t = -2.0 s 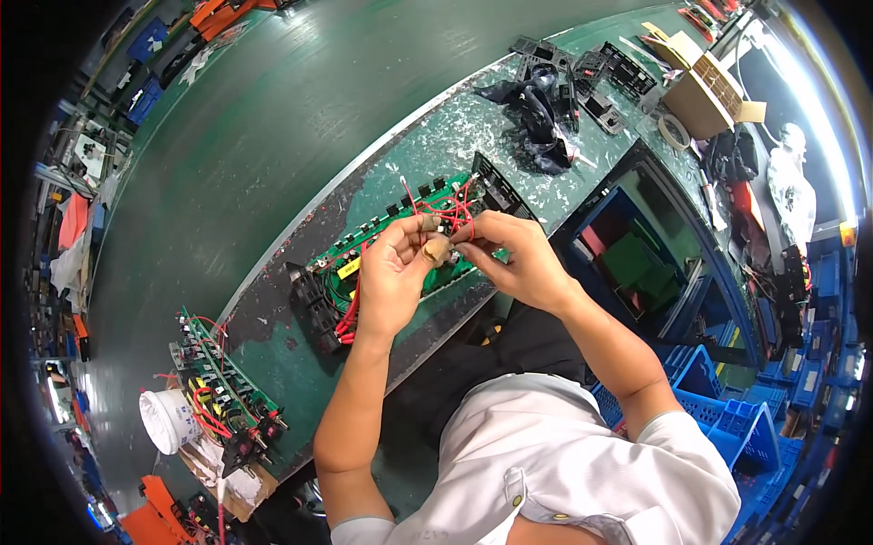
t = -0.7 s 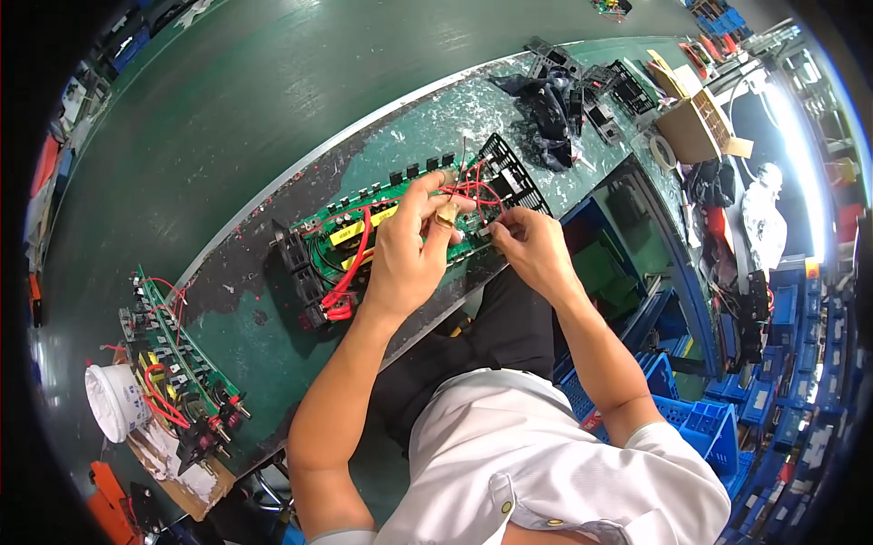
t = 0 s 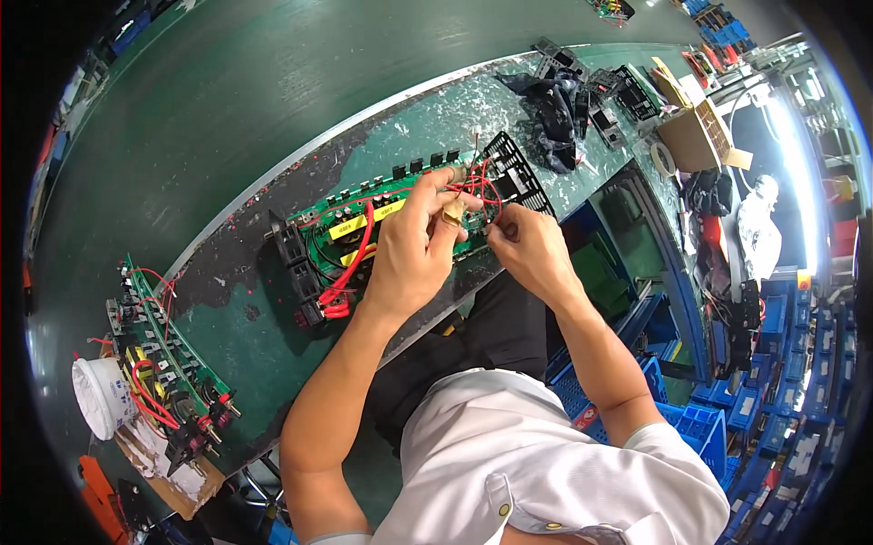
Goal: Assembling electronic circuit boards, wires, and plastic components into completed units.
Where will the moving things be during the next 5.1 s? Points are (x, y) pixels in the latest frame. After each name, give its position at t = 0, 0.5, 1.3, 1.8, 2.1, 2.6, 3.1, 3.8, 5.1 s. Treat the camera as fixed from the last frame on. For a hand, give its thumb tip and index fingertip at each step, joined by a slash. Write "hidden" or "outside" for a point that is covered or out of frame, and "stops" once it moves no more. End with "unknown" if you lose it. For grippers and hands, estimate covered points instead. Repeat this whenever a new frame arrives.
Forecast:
left hand: (461, 205)/(458, 176) (458, 210)/(461, 183) (459, 211)/(462, 184) (457, 211)/(465, 190) (442, 225)/(461, 205) (450, 229)/(449, 190) (449, 232)/(443, 198) (462, 257)/(470, 238) (441, 237)/(455, 213)
right hand: (492, 230)/(504, 232) (500, 225)/(510, 227) (492, 230)/(503, 235) (487, 230)/(499, 229) (533, 204)/(534, 180) (490, 196)/(473, 184) (467, 222)/(458, 223) (495, 228)/(499, 230) (551, 155)/(558, 145)

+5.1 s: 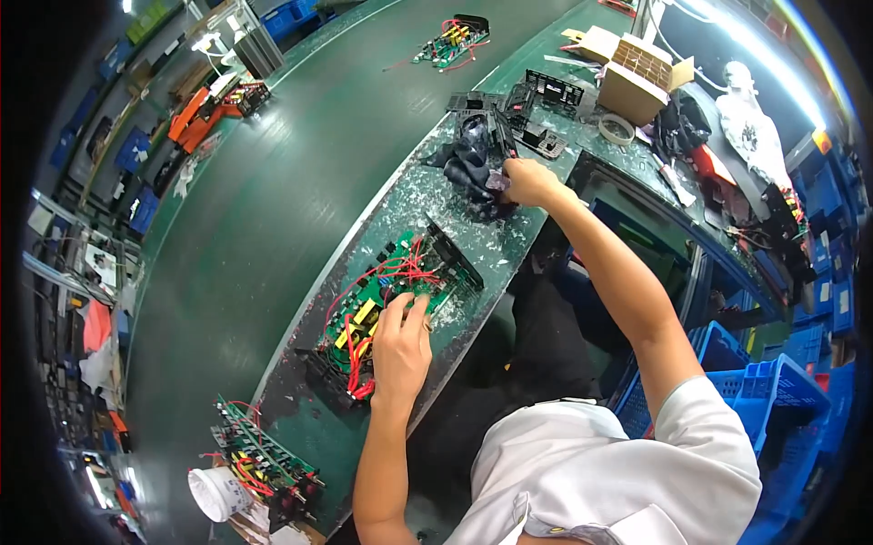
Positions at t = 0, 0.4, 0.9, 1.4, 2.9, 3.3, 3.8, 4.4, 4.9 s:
glue dispenser wrapped in black plastic: (476, 168) (478, 183) (536, 187) (524, 180) (529, 199) stops
left hand: (422, 319)/(423, 298) (436, 254)/(429, 228) (430, 222)/(433, 195) (327, 280)/(325, 261) (269, 331)/(256, 317) stops
right hand: (504, 196)/(509, 182) (495, 215)/(503, 213) (515, 203)/(510, 201) (516, 185)/(501, 184) (507, 203)/(505, 197) (506, 204)/(501, 205) (507, 203)/(496, 208) (500, 207)/(496, 202) (500, 210)/(497, 204)

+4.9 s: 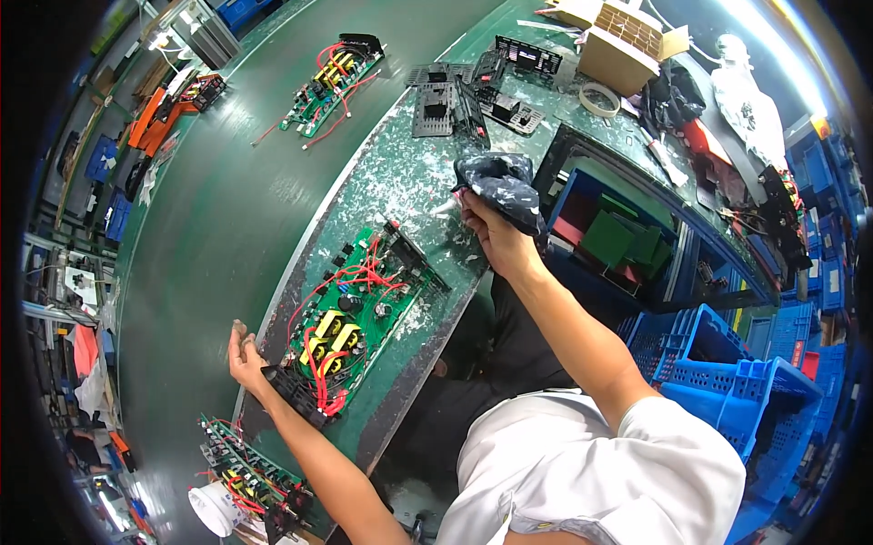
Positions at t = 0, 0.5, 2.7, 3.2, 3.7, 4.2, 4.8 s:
green circuit board with red wires and two black end panels: (349, 317) (349, 317) (342, 325) (350, 312) (362, 309) (362, 304) (330, 314)
glue dispenser wrapped in black plastic: (499, 189) (514, 288) (456, 125) (450, 140) stops
left hand: (245, 341)/(234, 325) (346, 323)/(341, 297) (287, 370)/(249, 353) (307, 372)/(256, 358) (315, 370)/(255, 352) (318, 366)/(258, 337) (259, 368)/(218, 322)
right hand: (468, 198)/(466, 191) (474, 300)/(473, 282) (486, 148)/(488, 129) (440, 215)/(437, 210) (448, 216)/(444, 213) (446, 213)/(441, 209) (454, 201)/(450, 198)

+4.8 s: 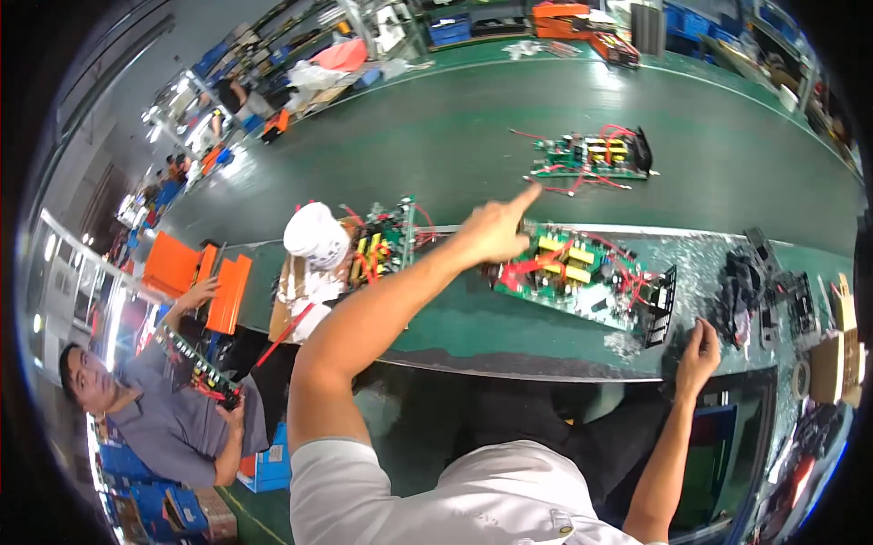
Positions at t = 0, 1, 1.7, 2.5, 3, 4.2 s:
green circuit board with red wires and two black end panels: (580, 279) (262, 276) stops
green circuit board with yellow transformers and loose red wires: (591, 157) (591, 157) (580, 142) (599, 151) (602, 278) (585, 284)
black slotted plastic end panel: (802, 305) (802, 305) (802, 305) (802, 305) (802, 305) (667, 291)
left hand: (512, 239)/(526, 184) (234, 308)/(227, 301) (550, 113)/(524, 113) (543, 156)/(541, 141) (519, 254)/(535, 254) (633, 279)/(642, 250)
right hand: (697, 325)/(695, 321) (693, 324)/(694, 322) (692, 330)/(692, 326) (685, 327)/(689, 324) (670, 327)/(673, 323) (717, 316)/(717, 298)

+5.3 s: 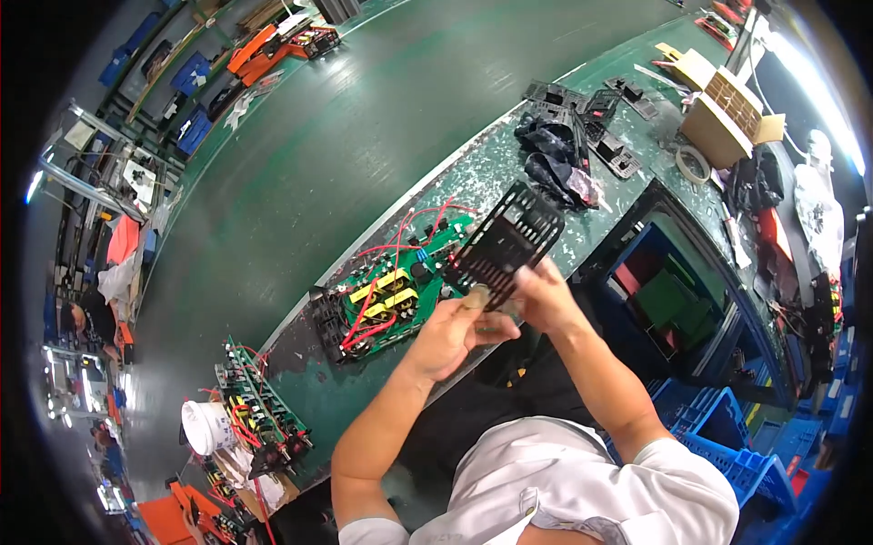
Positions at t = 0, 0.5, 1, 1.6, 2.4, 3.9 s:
black slotted plastic end panel: (505, 245) (506, 215) (516, 207) (489, 224) (487, 230) (497, 213)
left hand: (478, 296)/(507, 305) (458, 219)/(455, 202) (461, 219)/(461, 207) (466, 216)/(463, 206) (495, 402)/(500, 375) (437, 471)/(427, 467)
right hand: (517, 272)/(496, 230) (544, 193)/(502, 186) (521, 199)/(499, 193) (481, 207)/(473, 208) (477, 218)/(482, 195) (394, 249)/(383, 231)

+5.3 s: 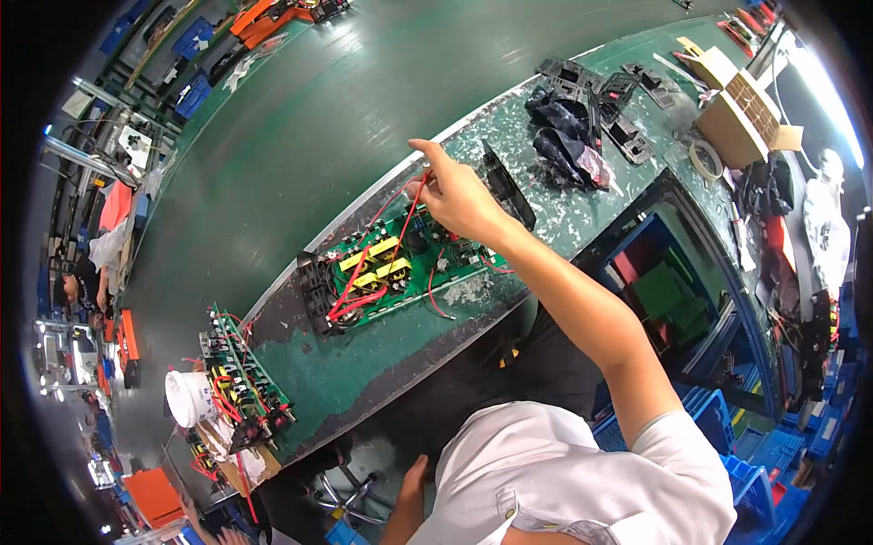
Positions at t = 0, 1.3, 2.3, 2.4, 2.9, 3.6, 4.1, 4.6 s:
left hand: (425, 476)/(431, 471) (417, 453)/(412, 444) (423, 475)/(432, 462) (424, 476)/(433, 464) (426, 486)/(439, 475) (416, 436)/(425, 423) (415, 442)/(415, 438) (410, 455)/(410, 451)
right hand: (416, 187)/(415, 144) (434, 196)/(423, 150) (435, 194)/(430, 148) (440, 194)/(435, 147) (440, 193)/(439, 148) (444, 195)/(440, 154) (454, 202)/(446, 158) (452, 202)/(452, 161)

